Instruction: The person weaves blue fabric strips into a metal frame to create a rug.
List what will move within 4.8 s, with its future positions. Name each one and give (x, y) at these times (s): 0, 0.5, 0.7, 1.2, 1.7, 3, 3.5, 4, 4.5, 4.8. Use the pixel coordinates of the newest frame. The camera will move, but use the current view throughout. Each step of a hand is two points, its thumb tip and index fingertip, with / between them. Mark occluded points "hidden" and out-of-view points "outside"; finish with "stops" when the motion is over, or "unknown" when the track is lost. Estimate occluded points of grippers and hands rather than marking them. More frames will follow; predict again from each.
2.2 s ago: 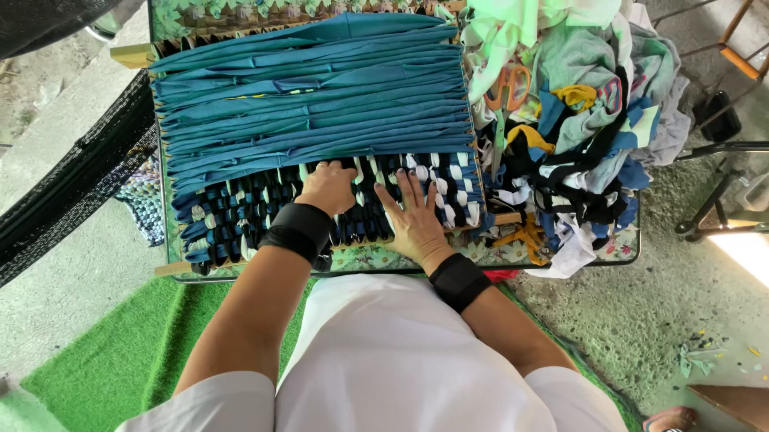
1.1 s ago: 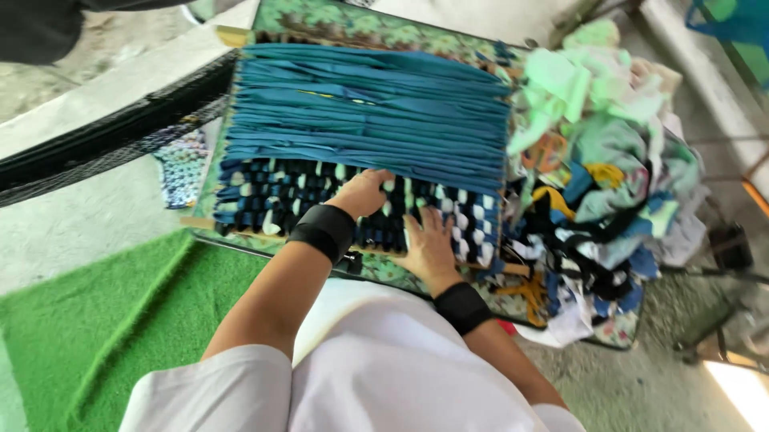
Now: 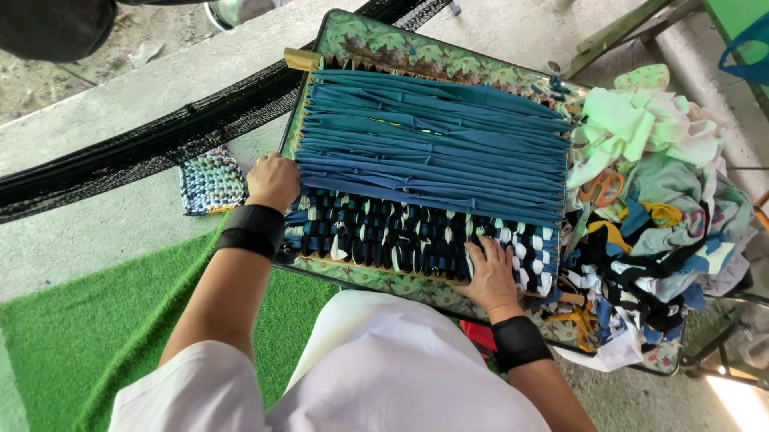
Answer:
blue fabric strip: (421, 197) (478, 195) (580, 217) outside (571, 254) (604, 245) (514, 216) (477, 206) (377, 182) (396, 184)
left hand: (293, 181)/(296, 177) (467, 186)/(475, 173) (513, 185)/(519, 154) (544, 218)/(548, 221) (541, 225)/(530, 220) (542, 212)/(536, 202) (485, 214)/(480, 211) (419, 198)/(412, 200) (247, 160)/(241, 159) (260, 162)/(257, 159)
right hand: (452, 287)/(467, 244) (450, 220)/(481, 156) (668, 187)/(684, 159) outside (582, 214)/(585, 207) (553, 208)/(563, 197) (549, 209)/(553, 206) (542, 212)/(548, 215) (572, 203)/(574, 204) (545, 215)/(549, 214)

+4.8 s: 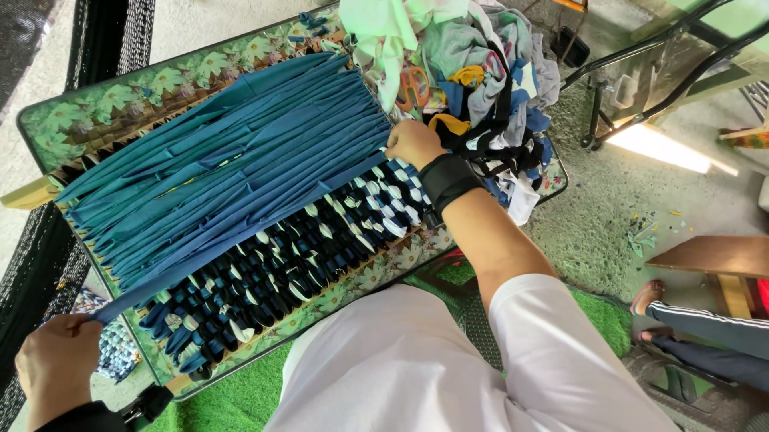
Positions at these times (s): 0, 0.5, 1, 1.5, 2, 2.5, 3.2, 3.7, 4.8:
blue fabric strip: (240, 234) (245, 236) (237, 226) (494, 94) (487, 141) (376, 154) (372, 170) (237, 241) (356, 147)
left hand: (86, 326)/(81, 324) (94, 322)/(104, 319) (113, 281)/(125, 279) (368, 148)/(371, 147) (368, 156)/(367, 161) (370, 160)/(366, 163) (352, 181)/(355, 177) (81, 337)/(81, 337) (344, 117)/(346, 99)
right hand: (389, 153)/(392, 149) (390, 156)/(386, 150) (347, 135)/(351, 119) outside (499, 68)/(487, 57) (374, 155)/(375, 148) (383, 156)/(390, 154) (384, 150)/(387, 145) (358, 148)/(330, 96)

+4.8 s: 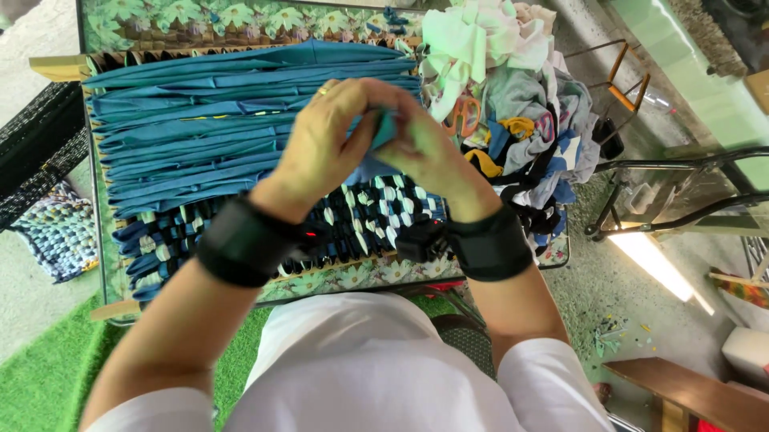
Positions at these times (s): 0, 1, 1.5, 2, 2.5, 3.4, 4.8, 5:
blue fabric strip: (375, 150) (416, 171) (388, 163) (318, 178) (249, 195) (531, 152) (383, 175) (395, 187)
left hand: (375, 118)/(383, 103) (385, 176)/(375, 173) (385, 173)/(385, 157) (242, 184)/(236, 190) (83, 216)/(92, 214) (386, 165)/(391, 164) (370, 168)/(368, 154) (364, 167)/(362, 152)
right hand: (376, 152)/(370, 94) (417, 158)/(407, 149) (385, 173)/(387, 172) (392, 168)/(399, 165) (392, 168)/(391, 162) (650, 101)/(659, 86) (370, 169)/(369, 167) (377, 162)/(383, 163)

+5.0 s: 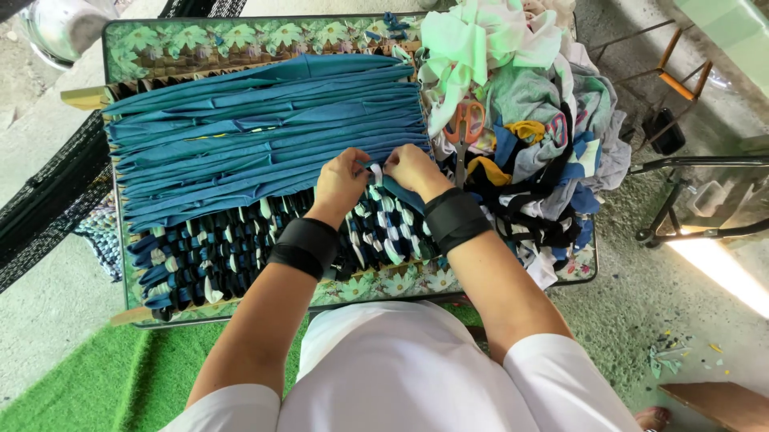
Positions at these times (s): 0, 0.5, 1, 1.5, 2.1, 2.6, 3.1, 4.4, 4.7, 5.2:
blue fabric strip: (400, 192) (332, 192) (262, 212) (268, 183) (491, 167) (409, 170) (372, 168) (269, 208) (260, 196) (431, 160)
left hand: (366, 175)/(364, 159) (270, 202)/(271, 210) (131, 248)/(133, 246) (220, 179)/(228, 170) (379, 179)/(384, 178) (382, 177)/(371, 167) (367, 169)/(364, 161) (153, 239)/(148, 232) (166, 209)/(165, 198) (371, 160)/(366, 159)
right hand: (382, 168)/(389, 168) (387, 168)/(394, 168) (395, 172)/(394, 169) (302, 172)/(305, 130) (563, 113)/(557, 103) (409, 151)/(405, 143) (369, 188)/(383, 184) (390, 179)/(394, 171) (381, 162)/(391, 153) (475, 88)/(482, 65)

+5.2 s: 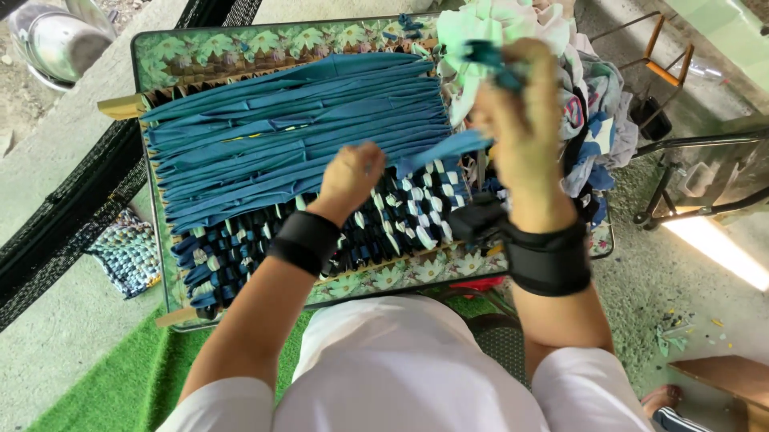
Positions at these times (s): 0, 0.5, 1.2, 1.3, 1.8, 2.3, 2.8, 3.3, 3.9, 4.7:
blue fabric strip: (451, 148) (463, 172) (395, 165) (389, 171) (406, 206) (350, 183) (277, 217) (287, 189) (487, 149) (411, 202)
left hand: (382, 158)/(376, 158) (387, 177)/(370, 176) (382, 176)/(371, 176) (382, 179)/(372, 183) (366, 182)/(372, 173) (319, 193)/(319, 183) (163, 257)/(159, 249) (232, 194)/(236, 179) (372, 180)/(380, 178) (367, 181)/(373, 170)
right hand: (489, 80)/(495, 59) (491, 120)/(498, 111) (393, 162)/(391, 162) (392, 171)/(388, 171) (377, 182)/(377, 179) (387, 171)/(396, 170) (391, 177)/(390, 167) (345, 157)/(350, 132) (543, 90)/(544, 83) (375, 181)/(373, 181)

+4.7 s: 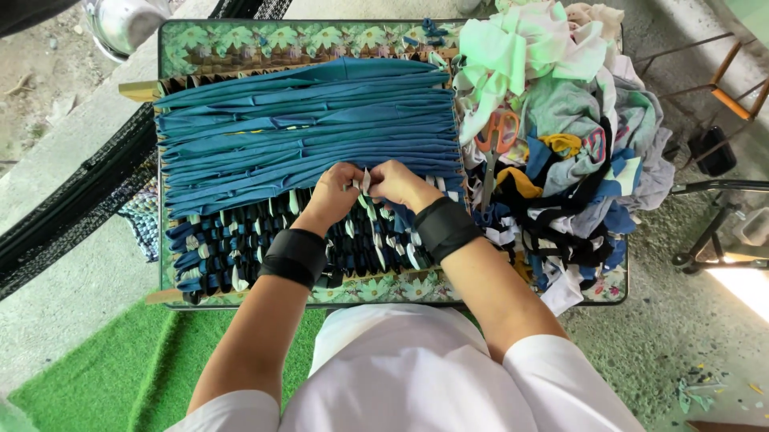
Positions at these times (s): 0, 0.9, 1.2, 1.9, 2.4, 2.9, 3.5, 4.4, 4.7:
blue fabric strip: (399, 214) (272, 200) (266, 201) (385, 168) (391, 174) (362, 177) (303, 195) (305, 142) (399, 173)
left hand: (355, 188)/(363, 178) (166, 212)/(173, 216) (165, 211)/(179, 214) (365, 177)/(367, 179) (364, 182)/(353, 178) (356, 184)/(359, 178) (228, 208)/(235, 207) (310, 151)/(314, 144) (364, 184)/(361, 183)
right hand: (366, 188)/(364, 188) (374, 176)/(382, 172) (377, 180)/(382, 184) (415, 110)/(411, 90) (400, 149)/(388, 139) (361, 188)/(364, 185) (370, 176)/(382, 176) (293, 176)/(284, 132) (412, 121)/(418, 112)

